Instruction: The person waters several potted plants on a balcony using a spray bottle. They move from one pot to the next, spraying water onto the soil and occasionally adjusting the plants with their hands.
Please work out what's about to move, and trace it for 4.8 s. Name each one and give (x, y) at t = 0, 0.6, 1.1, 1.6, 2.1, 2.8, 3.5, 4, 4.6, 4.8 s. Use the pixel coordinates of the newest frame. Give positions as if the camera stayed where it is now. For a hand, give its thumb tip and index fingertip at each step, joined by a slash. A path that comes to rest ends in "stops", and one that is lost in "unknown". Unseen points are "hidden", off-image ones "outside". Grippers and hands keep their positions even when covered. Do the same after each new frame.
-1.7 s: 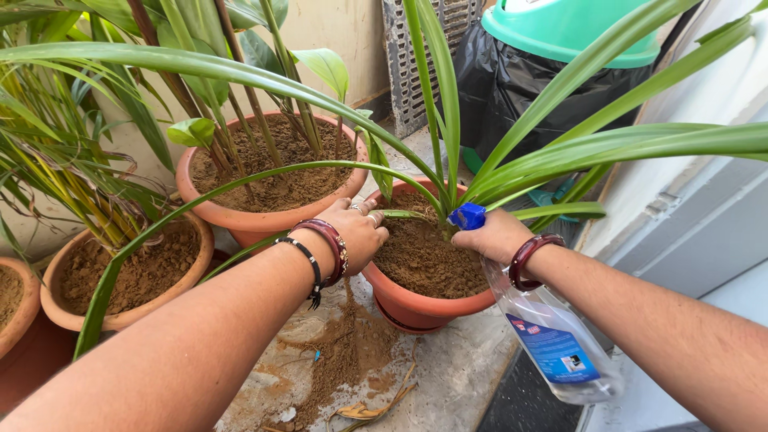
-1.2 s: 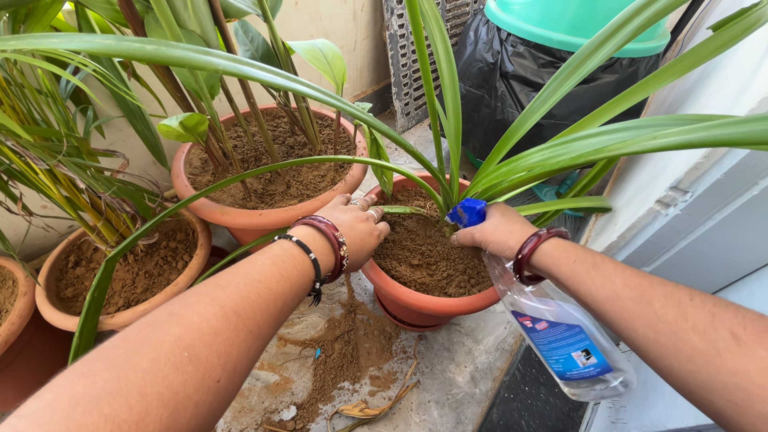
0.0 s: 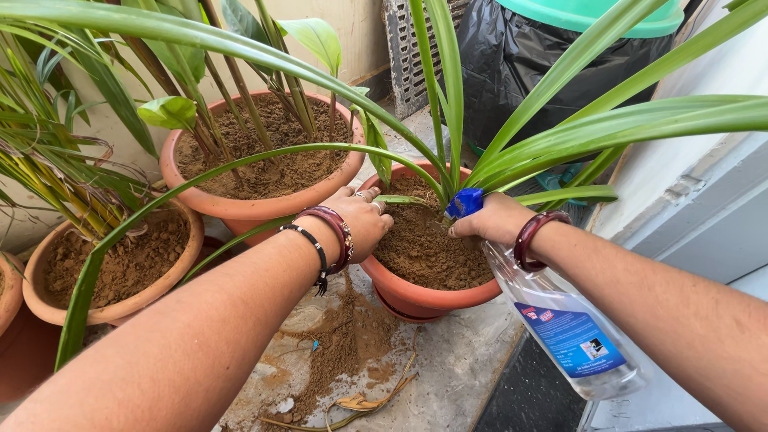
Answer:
clear spray bottle with blue nozzle: (547, 308) (548, 311) (550, 312) (457, 294) (373, 306) (354, 292) (281, 297) (310, 287) (241, 354) (238, 363)
left hand: (369, 237)/(378, 228) (369, 239)/(377, 229) (371, 239)/(376, 228) (347, 236)/(353, 222) (234, 259)/(240, 223) (232, 246)/(238, 212) (191, 256)/(196, 242) (203, 271)/(203, 257) (107, 325)/(111, 315) (94, 346)/(102, 333)
right hand: (456, 232)/(464, 228) (459, 235)/(466, 233) (457, 237)/(463, 231) (396, 199)/(385, 189) (314, 224)/(315, 217) (293, 220)/(315, 224) (246, 258)/(255, 228) (260, 235)/(272, 227) (200, 303)/(211, 293) (189, 308)/(203, 300)

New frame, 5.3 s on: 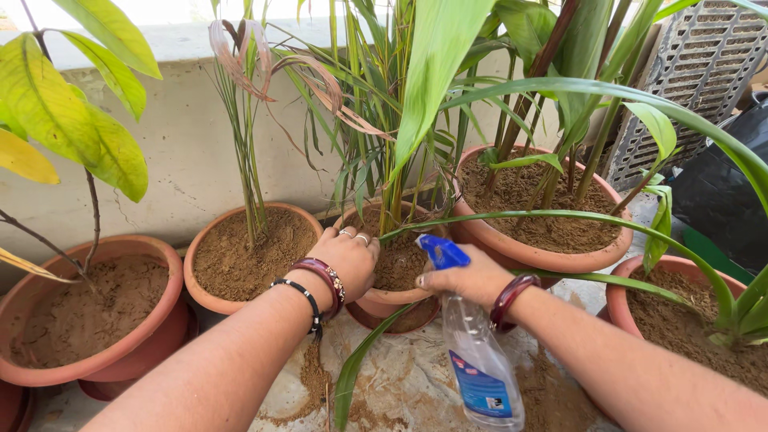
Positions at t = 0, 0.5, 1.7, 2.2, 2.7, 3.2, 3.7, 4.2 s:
clear spray bottle with blue nozzle: (472, 340) (455, 347) (457, 375) (443, 359) (419, 324) (457, 331) stops
left hand: (363, 270)/(368, 249) (376, 297)/(371, 283) (347, 269)/(353, 242) (359, 281)/(357, 248) (393, 253)/(394, 238) (515, 225)/(515, 213) (511, 249)/(511, 234) (517, 241)/(512, 227)
right hand: (425, 280)/(433, 282) (414, 291)/(412, 277) (423, 300)/(432, 295) (411, 302)/(422, 292) (438, 327)/(432, 272) (578, 260)/(570, 240) (547, 246)/(551, 245) (515, 254)/(514, 229)

